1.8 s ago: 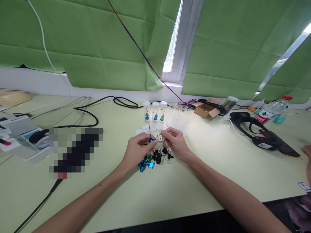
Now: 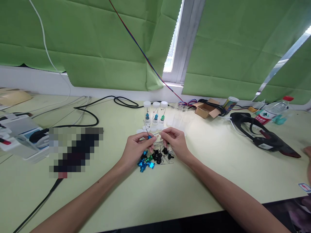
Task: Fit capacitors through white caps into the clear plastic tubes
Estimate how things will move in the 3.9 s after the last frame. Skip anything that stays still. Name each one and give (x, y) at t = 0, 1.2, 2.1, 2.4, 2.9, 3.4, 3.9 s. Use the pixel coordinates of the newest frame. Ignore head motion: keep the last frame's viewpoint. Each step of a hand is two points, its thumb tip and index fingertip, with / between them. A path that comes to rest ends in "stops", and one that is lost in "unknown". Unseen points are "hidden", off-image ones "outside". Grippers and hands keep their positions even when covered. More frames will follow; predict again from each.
right hand: (161, 133)/(162, 136) (160, 135)/(159, 131) (161, 134)/(162, 137) (161, 134)/(163, 138) (161, 134)/(165, 140) (161, 134)/(167, 140) (163, 132)/(164, 138)

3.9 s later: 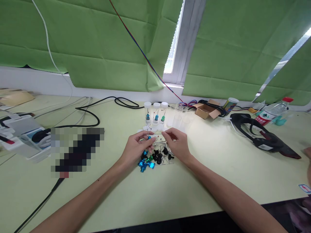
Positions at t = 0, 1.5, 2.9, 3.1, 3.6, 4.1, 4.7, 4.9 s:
left hand: (159, 138)/(155, 135) (157, 142)/(156, 141) (149, 132)/(145, 137) (149, 132)/(145, 136) (149, 132)/(146, 137) (149, 131)/(145, 135) (147, 130)/(140, 134) (146, 131)/(138, 134)
right hand: (163, 132)/(165, 139) (161, 135)/(159, 140) (152, 151)/(155, 151) (151, 152)/(154, 152) (152, 153)/(154, 152) (152, 150)/(154, 151) (154, 145)/(154, 147) (155, 142)/(155, 142)

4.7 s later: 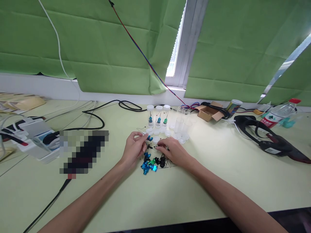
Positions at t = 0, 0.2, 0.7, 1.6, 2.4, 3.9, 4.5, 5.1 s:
blue metal cap with thin wire: (150, 138) (150, 139) (150, 139) (154, 139) (155, 140) stops
black capacitor-like part with stem: (160, 148) (161, 144) stops
left hand: (150, 133)/(143, 136) (149, 133)/(141, 137) (149, 135)/(152, 135) (156, 135)/(156, 137) (156, 137)/(157, 139) (157, 138)/(158, 140) stops
right hand: (157, 148)/(157, 149) (158, 144)/(158, 145) (159, 143)/(159, 143) (160, 143)/(159, 140) (160, 143)/(159, 141) (161, 143)/(159, 143) (160, 142)/(159, 141) (162, 140)/(161, 141)

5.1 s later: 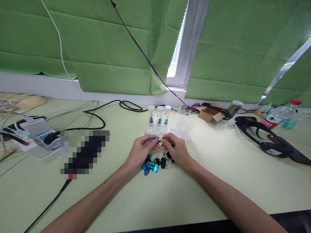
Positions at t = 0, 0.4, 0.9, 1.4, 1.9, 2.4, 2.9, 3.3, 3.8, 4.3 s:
blue metal cap with thin wire: (157, 141) (154, 141) (154, 141) (152, 140) (153, 140) (154, 141) (155, 139) (153, 140) (154, 139) (159, 134)
left hand: (160, 139)/(160, 139) (161, 142)/(160, 139) (161, 143)/(160, 140) (160, 142)/(157, 139) (160, 143)/(158, 139) (161, 144)/(158, 140) (154, 135)/(158, 137) (145, 129)/(157, 136) (146, 131)/(157, 136) (143, 129)/(152, 137)
right hand: (163, 140)/(162, 142) (162, 139)/(163, 142) (163, 138)/(164, 142) (160, 142)/(161, 140) (161, 141)/(161, 143) (162, 138)/(165, 151) (159, 143)/(159, 142) (159, 144)/(159, 143) (160, 143)/(160, 142) (164, 139)/(164, 138)

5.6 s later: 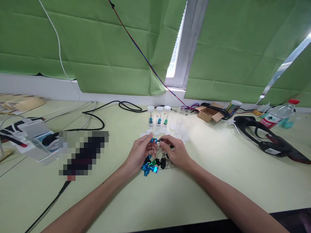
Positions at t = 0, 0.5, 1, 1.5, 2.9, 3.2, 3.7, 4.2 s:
right hand: (162, 143)/(159, 142) (162, 141)/(161, 148) (162, 141)/(160, 149) (160, 144)/(159, 147) (161, 144)/(159, 148) (161, 143)/(159, 147) (161, 145)/(159, 142) (159, 145)/(158, 141)

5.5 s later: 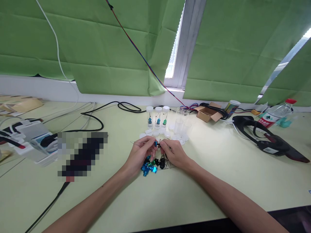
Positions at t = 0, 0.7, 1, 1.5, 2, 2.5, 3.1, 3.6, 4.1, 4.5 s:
right hand: (161, 141)/(163, 154) (158, 146)/(156, 144) (158, 146)/(157, 146) (158, 146)/(156, 143) (158, 146)/(156, 145) (159, 143)/(159, 150) (157, 146)/(156, 147) (159, 144)/(159, 152) (157, 147)/(156, 144) (158, 145)/(157, 147)

